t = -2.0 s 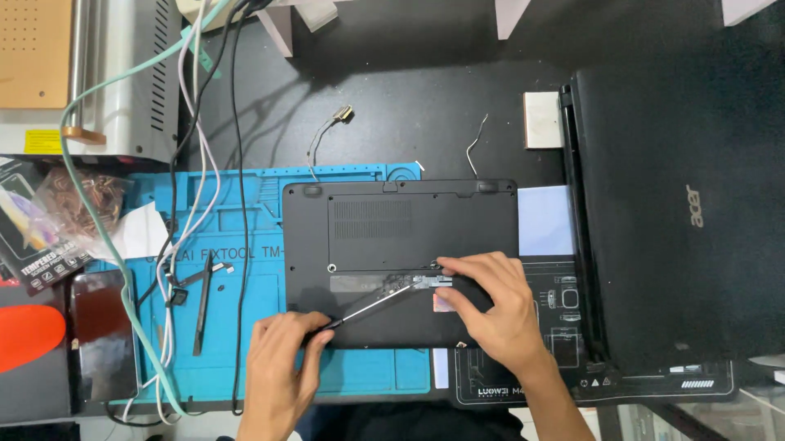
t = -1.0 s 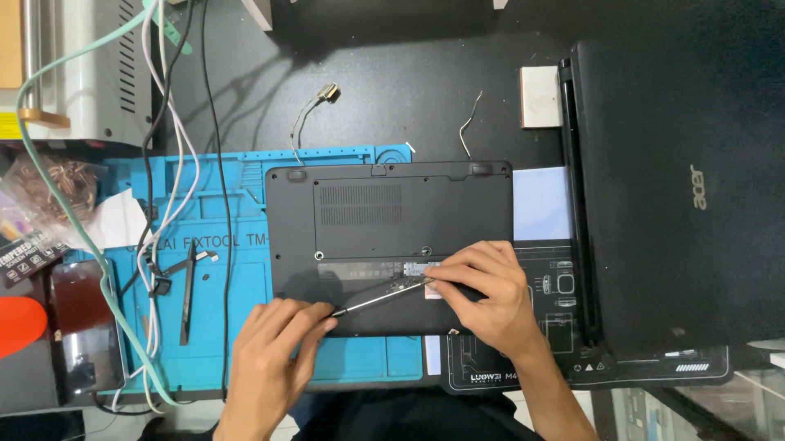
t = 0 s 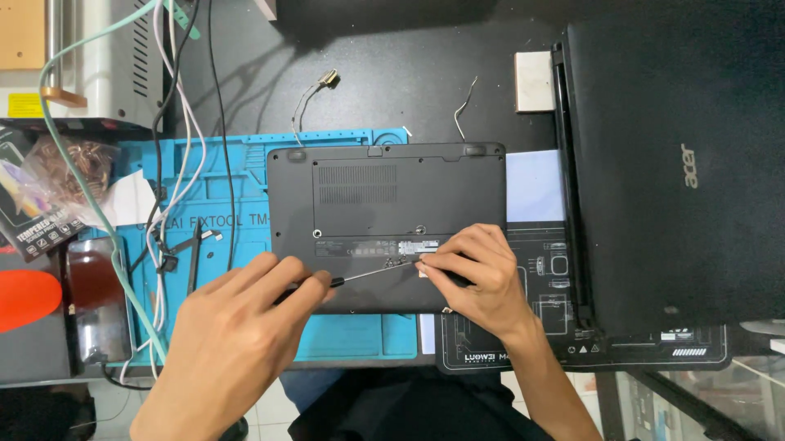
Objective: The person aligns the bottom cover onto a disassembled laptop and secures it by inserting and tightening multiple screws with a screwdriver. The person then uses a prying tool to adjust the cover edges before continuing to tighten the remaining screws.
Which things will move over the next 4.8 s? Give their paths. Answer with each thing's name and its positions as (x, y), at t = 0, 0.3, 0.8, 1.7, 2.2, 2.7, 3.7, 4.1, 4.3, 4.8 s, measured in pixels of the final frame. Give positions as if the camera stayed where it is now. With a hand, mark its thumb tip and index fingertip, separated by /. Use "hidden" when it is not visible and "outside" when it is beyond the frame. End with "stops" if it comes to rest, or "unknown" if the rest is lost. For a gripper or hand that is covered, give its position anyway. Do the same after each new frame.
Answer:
black-handled screwdriver: (337, 282) (344, 286) (314, 338) (342, 316) (343, 325) (343, 323) (342, 321) (347, 321) hidden hidden
left hand: (308, 308)/(319, 287) (314, 313)/(326, 292) (294, 368)/(282, 355) (316, 378)/(299, 372) (336, 383)/(317, 362) (314, 363)/(303, 345) (353, 379)/(324, 360) (333, 383)/(312, 362) (327, 370)/(315, 347) (337, 377)/(327, 349)
right hand: (421, 267)/(426, 261) (422, 269)/(428, 263) (378, 310)/(368, 278) (365, 323)/(348, 274) (367, 322)/(348, 274) (366, 323)/(349, 275) (366, 323)/(349, 274) (366, 323)/(349, 273) (368, 320)/(349, 274) (372, 317)/(349, 274)

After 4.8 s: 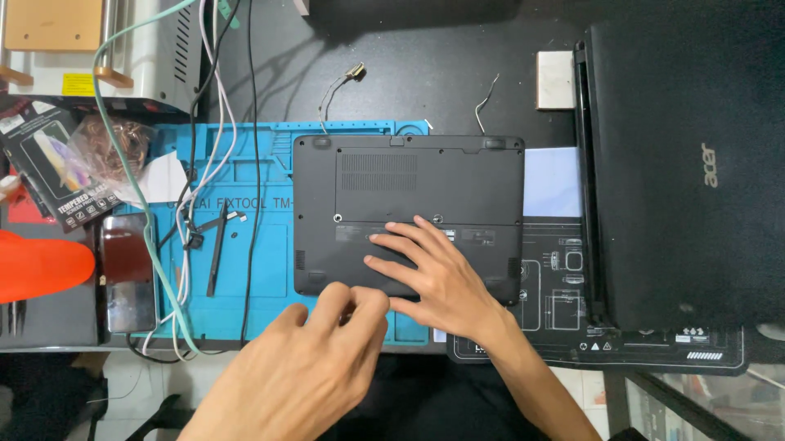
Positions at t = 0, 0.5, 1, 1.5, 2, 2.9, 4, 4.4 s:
black-handled screwdriver: hidden hidden (331, 319) (346, 323) (361, 306) (325, 326) (358, 328) hidden
left hand: (353, 355)/(345, 327) (335, 344)/(322, 333) (337, 345)/(334, 317) (342, 363)/(333, 342) (356, 363)/(336, 344) (330, 351)/(307, 344) (364, 359)/(344, 340) (363, 356)/(346, 337)

